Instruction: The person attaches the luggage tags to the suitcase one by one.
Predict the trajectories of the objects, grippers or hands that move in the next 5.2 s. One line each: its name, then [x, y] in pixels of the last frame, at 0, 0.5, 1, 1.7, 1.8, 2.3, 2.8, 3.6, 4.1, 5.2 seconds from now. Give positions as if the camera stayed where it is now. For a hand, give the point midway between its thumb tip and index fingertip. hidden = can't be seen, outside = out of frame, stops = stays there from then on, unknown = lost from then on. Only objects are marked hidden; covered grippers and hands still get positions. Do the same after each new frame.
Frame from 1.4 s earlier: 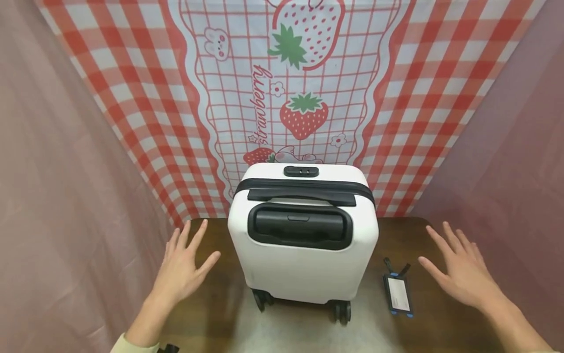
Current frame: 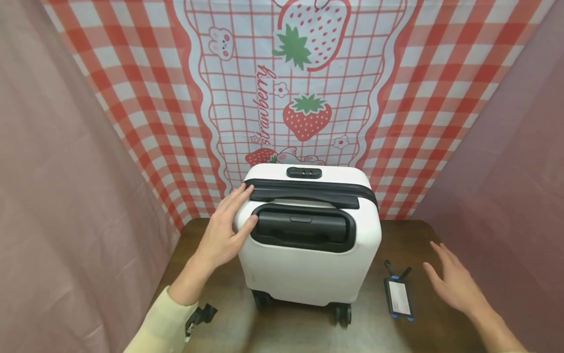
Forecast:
blue luggage tag with black strap: [399, 297] [399, 297] [399, 297] [399, 297] [399, 297] [399, 297] [398, 298] [401, 301] [402, 292] [412, 249]
right hand: [431, 250] [429, 255] [424, 260] [416, 272] [415, 273] [412, 278] [408, 281] [412, 281] [412, 274] [420, 237]

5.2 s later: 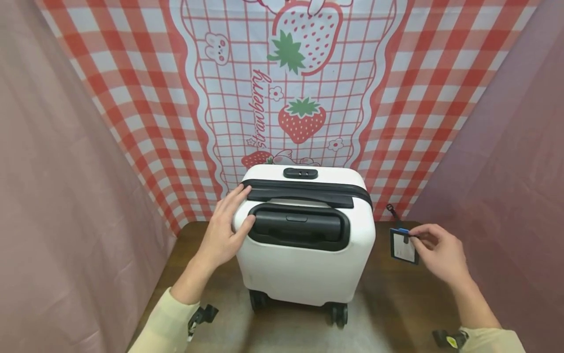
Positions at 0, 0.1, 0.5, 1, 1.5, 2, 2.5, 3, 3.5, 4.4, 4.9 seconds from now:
blue luggage tag with black strap: [405, 247] [407, 241] [413, 223] [413, 209] [414, 205] [404, 210] [380, 217] [356, 225] [342, 228] [331, 239] [336, 243]
right hand: [414, 236] [418, 232] [427, 214] [433, 202] [436, 196] [425, 199] [398, 206] [373, 217] [355, 220] [349, 224] [351, 228]

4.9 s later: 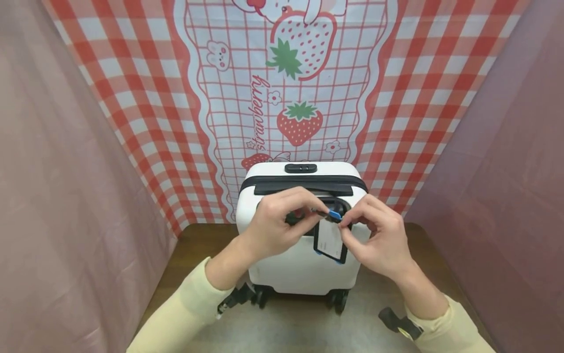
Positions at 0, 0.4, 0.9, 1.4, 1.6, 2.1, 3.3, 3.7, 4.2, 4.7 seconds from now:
blue luggage tag with black strap: [330, 238] [334, 246] [326, 266] [332, 270] [335, 270] [335, 263] [344, 241] [348, 243] [349, 244] [351, 231]
left hand: [329, 212] [330, 208] [337, 214] [331, 208] [320, 202] [306, 191] [267, 190] stops
right hand: [346, 225] [347, 231] [335, 233] [335, 245] [343, 245] [349, 243] [357, 222] [361, 220] [362, 217] [364, 203]

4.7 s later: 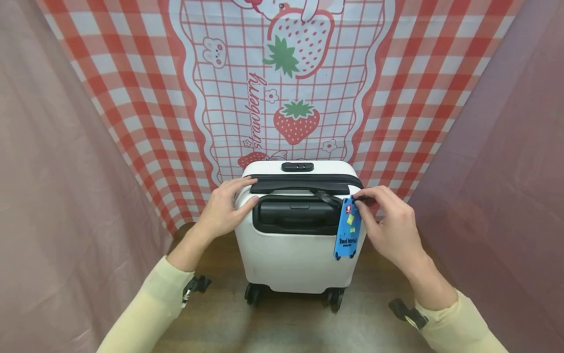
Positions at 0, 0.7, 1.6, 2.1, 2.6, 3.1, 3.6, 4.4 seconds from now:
blue luggage tag with black strap: [348, 229] [335, 221] [318, 217] [310, 215] [303, 211] [300, 212] [298, 210] [296, 209]
left hand: [264, 190] [263, 190] [293, 165] [300, 167] [295, 174] [295, 168] [303, 166] [301, 171]
right hand: [361, 201] [344, 197] [325, 192] [313, 190] [310, 189] [309, 187] [307, 179] [307, 173]

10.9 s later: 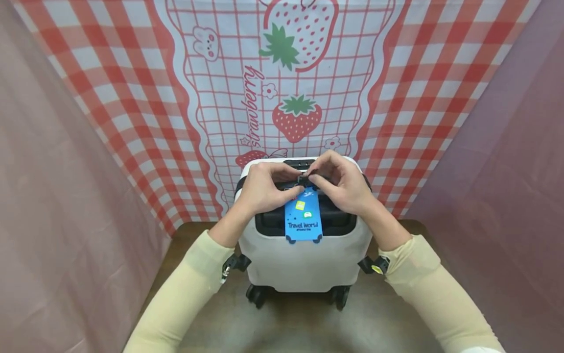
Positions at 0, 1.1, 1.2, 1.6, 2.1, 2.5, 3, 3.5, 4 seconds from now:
right hand: [318, 174] [310, 179] [310, 179] [308, 180] [308, 178] [309, 182] stops

